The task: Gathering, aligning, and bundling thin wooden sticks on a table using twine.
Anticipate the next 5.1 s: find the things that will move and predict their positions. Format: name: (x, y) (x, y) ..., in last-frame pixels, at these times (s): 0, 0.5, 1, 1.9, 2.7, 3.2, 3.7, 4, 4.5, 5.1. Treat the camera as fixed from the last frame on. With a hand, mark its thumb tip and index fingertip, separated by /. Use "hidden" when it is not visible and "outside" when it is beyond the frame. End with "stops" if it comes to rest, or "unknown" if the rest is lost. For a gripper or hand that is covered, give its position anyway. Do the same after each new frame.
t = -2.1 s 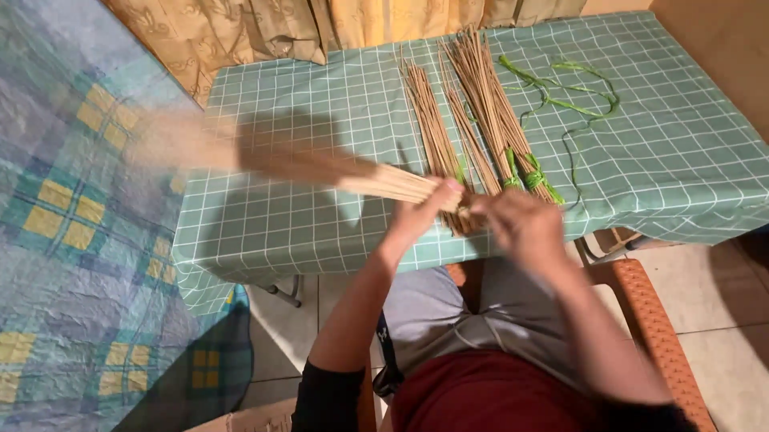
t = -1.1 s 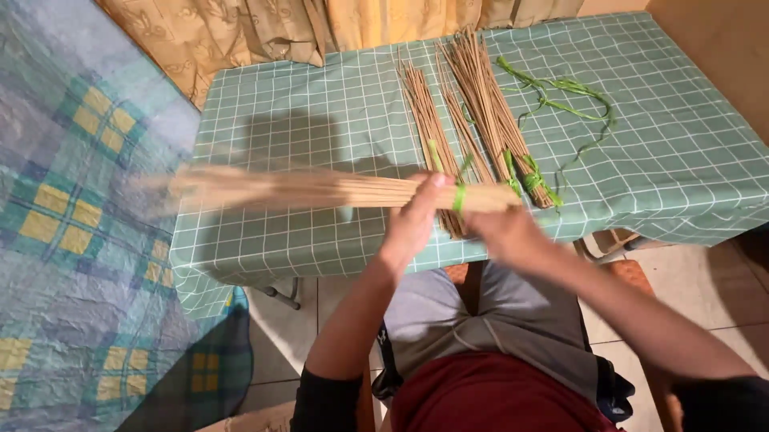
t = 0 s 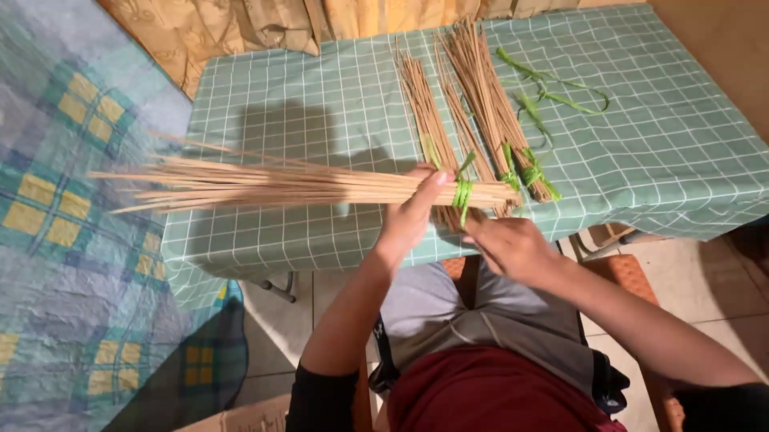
thick bundle of wooden sticks: (330, 186) (340, 184) (351, 177) (354, 174) (310, 180) (311, 201) (315, 191) (320, 184) (320, 185) (312, 192)
green twine: (463, 193) (471, 199) (476, 211) (472, 225) (448, 187) (466, 197) (476, 192) (467, 198) (467, 201) (458, 198)
left hand: (441, 177)/(451, 180) (447, 188)/(457, 196) (461, 184)/(470, 196) (462, 201)/(468, 209) (431, 169)/(436, 173) (452, 187)/(457, 189) (470, 193)/(458, 182) (462, 190)/(453, 186) (467, 191)/(462, 186) (459, 198)/(460, 190)
right hand: (479, 235)/(473, 239) (473, 213)/(458, 214) (492, 227)/(479, 207) (499, 188)/(493, 182) (478, 219)/(479, 231) (477, 180)/(472, 184) (483, 183)/(504, 171) (486, 184)/(495, 182) (480, 187)/(494, 182) (469, 196)/(489, 175)

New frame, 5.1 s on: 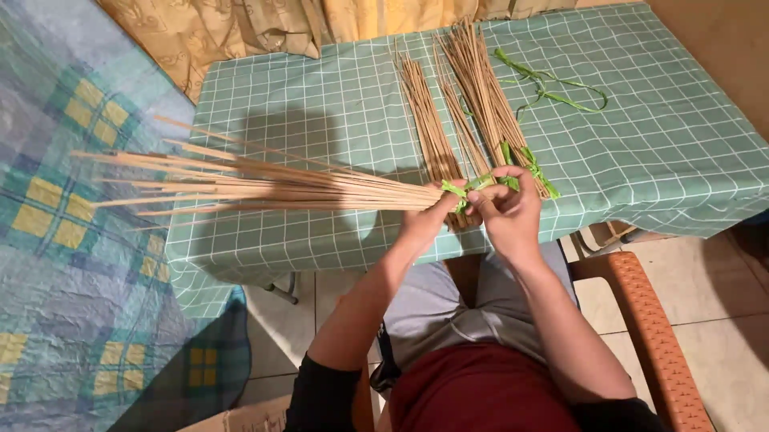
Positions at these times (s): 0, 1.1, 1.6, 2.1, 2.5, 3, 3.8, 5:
thick bundle of wooden sticks: (315, 190) (318, 170) (314, 152) (317, 159) (313, 162) (319, 161) (327, 158) (337, 148)
green twine: (459, 194) (461, 207) (467, 213) (469, 213) (466, 211) (466, 208) (459, 203) (449, 208)
left hand: (461, 194)/(461, 186) (468, 189)/(464, 198) (479, 207)/(475, 208) (476, 211)/(472, 210) (470, 203)/(467, 204) (465, 195)/(462, 196) (442, 174)/(450, 187) (434, 170)/(440, 180)
right hand: (471, 191)/(490, 170) (471, 205)/(470, 196) (476, 206)/(474, 199) (470, 212)/(481, 196) (470, 216)/(471, 197) (475, 207)/(481, 196) (484, 200)/(486, 188) (472, 209)/(485, 188)

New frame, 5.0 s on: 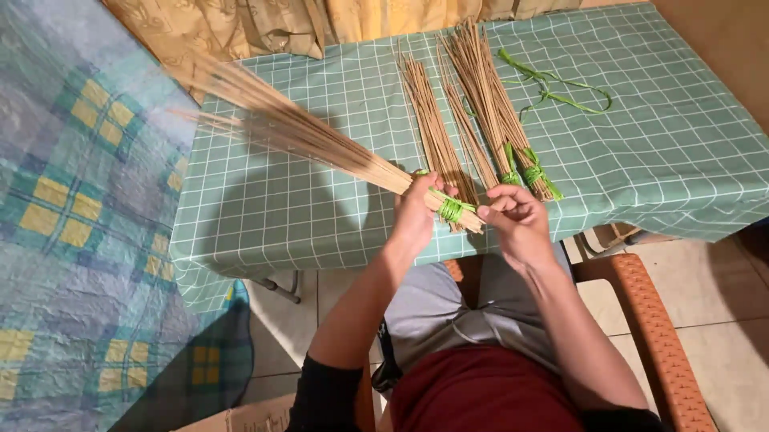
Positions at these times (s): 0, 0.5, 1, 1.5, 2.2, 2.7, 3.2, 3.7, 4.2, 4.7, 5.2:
thick bundle of wooden sticks: (339, 150) (364, 118) (453, 107) (563, 106) (549, 117) stops
green twine: (451, 210) (455, 222) (491, 211) (577, 180) stops
thin bunch of wooden sticks: hidden hidden hidden hidden hidden hidden (442, 136) (393, 129) (394, 133) (388, 120) (427, 123)
left hand: (435, 172)/(442, 181) (455, 193)/(450, 196) (468, 190)/(459, 173) (446, 177)/(444, 171) (427, 175)/(427, 177) (428, 172)/(428, 178) (436, 164)/(445, 172) (427, 162)/(429, 165) (418, 165)/(425, 166) (401, 163)/(417, 150) (442, 168)/(456, 166)
right hand: (474, 210)/(487, 190) (447, 236)/(465, 176) (471, 208)/(485, 153) (566, 184)/(574, 169) (476, 188)/(483, 179) (471, 191)/(469, 173) (471, 200)/(465, 179) (454, 214)/(453, 187) (450, 229)/(455, 216) (444, 249)/(452, 230) (462, 219)/(458, 207)

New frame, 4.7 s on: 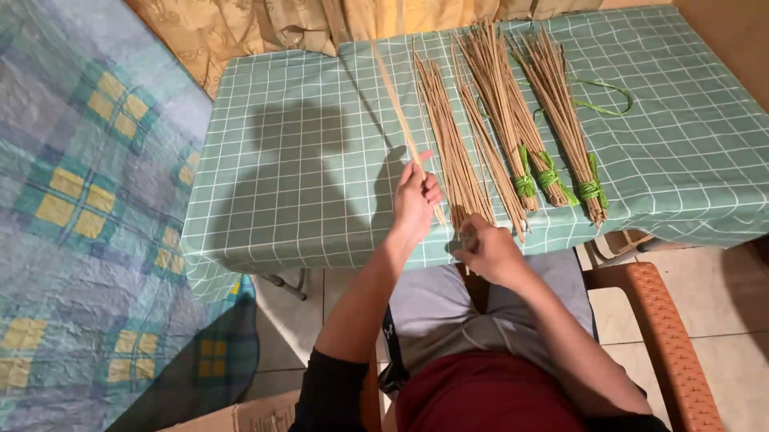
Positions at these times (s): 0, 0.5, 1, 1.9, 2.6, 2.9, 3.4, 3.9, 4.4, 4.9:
thin bunch of wooden sticks: (401, 122) (442, 126) (441, 128) (438, 130) (428, 125) (430, 125) (433, 130) (434, 132) (410, 122) (425, 128)
left hand: (413, 165)/(430, 153) (455, 172)/(469, 170) (451, 172)/(459, 183) (442, 171)/(456, 183) (432, 173)/(447, 183) (433, 170)/(452, 181) (450, 174)/(457, 183) (447, 175)/(459, 187) (421, 165)/(436, 174) (430, 169)/(452, 178)
right hand: (454, 254)/(463, 234) (474, 224)/(470, 212) (455, 234)/(464, 228) (459, 239)/(463, 232) (510, 208)/(511, 183) (520, 202)/(527, 181) (454, 239)/(461, 237) (457, 248)/(469, 241) (476, 248)/(487, 234) (496, 216)/(505, 195)

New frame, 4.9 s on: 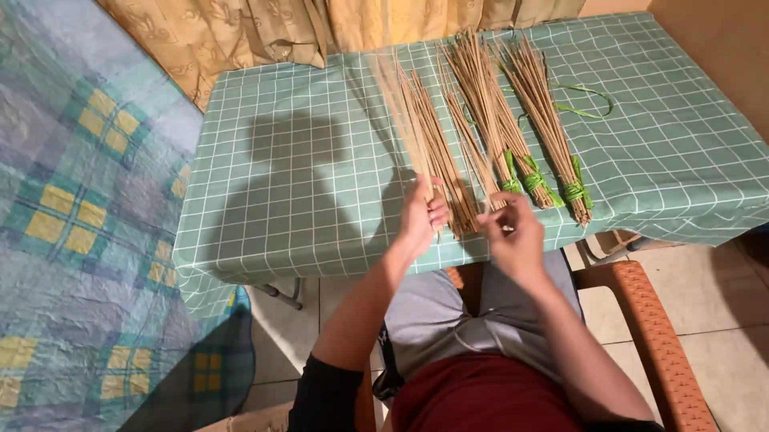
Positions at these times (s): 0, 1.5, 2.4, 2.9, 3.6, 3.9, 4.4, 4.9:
left hand: (418, 174)/(440, 182) (412, 175)/(433, 193) (414, 176)/(433, 193) (440, 173)/(456, 186) (431, 174)/(438, 189) (441, 176)/(450, 187) (420, 173)/(442, 190) (421, 173)/(435, 191)
right hand: (483, 217)/(492, 197) (497, 216)/(495, 192) (494, 199)/(498, 176) (464, 210)/(464, 197) (455, 260)/(458, 245) (446, 250)/(462, 243) (463, 219)/(475, 210) (497, 212)/(492, 188)

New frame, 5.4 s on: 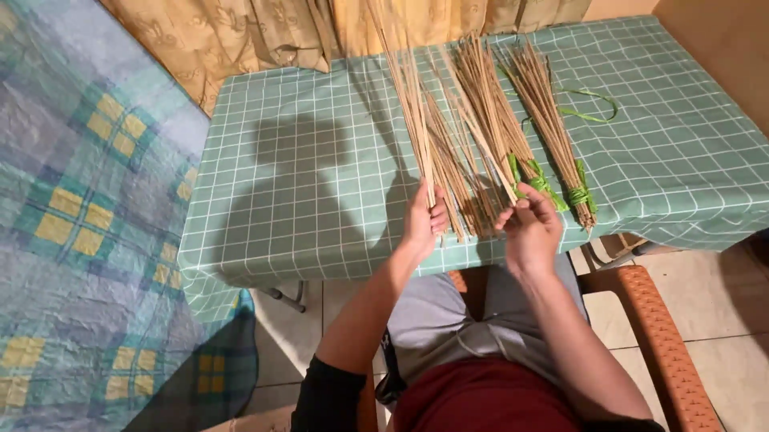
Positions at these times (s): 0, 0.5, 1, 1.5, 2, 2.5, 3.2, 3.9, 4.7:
thin bunch of wooden sticks: (416, 126) (413, 129) (405, 125) (429, 130) (499, 117) (522, 119) (413, 115) (405, 120) (414, 122)
left hand: (423, 178)/(440, 195) (439, 175)/(453, 200) (404, 173)/(437, 193) (440, 177)/(457, 197) (470, 208)/(476, 217) (490, 223)/(492, 233) (420, 178)/(431, 191) (413, 175)/(426, 189) (437, 178)/(446, 190)
right hand: (522, 206)/(521, 186) (453, 235)/(460, 227) (437, 254)/(444, 242) (451, 240)/(468, 236) (491, 160)/(472, 163) (517, 154)/(491, 167) (466, 220)/(477, 215) (511, 193)/(512, 194) (445, 236)/(444, 240)

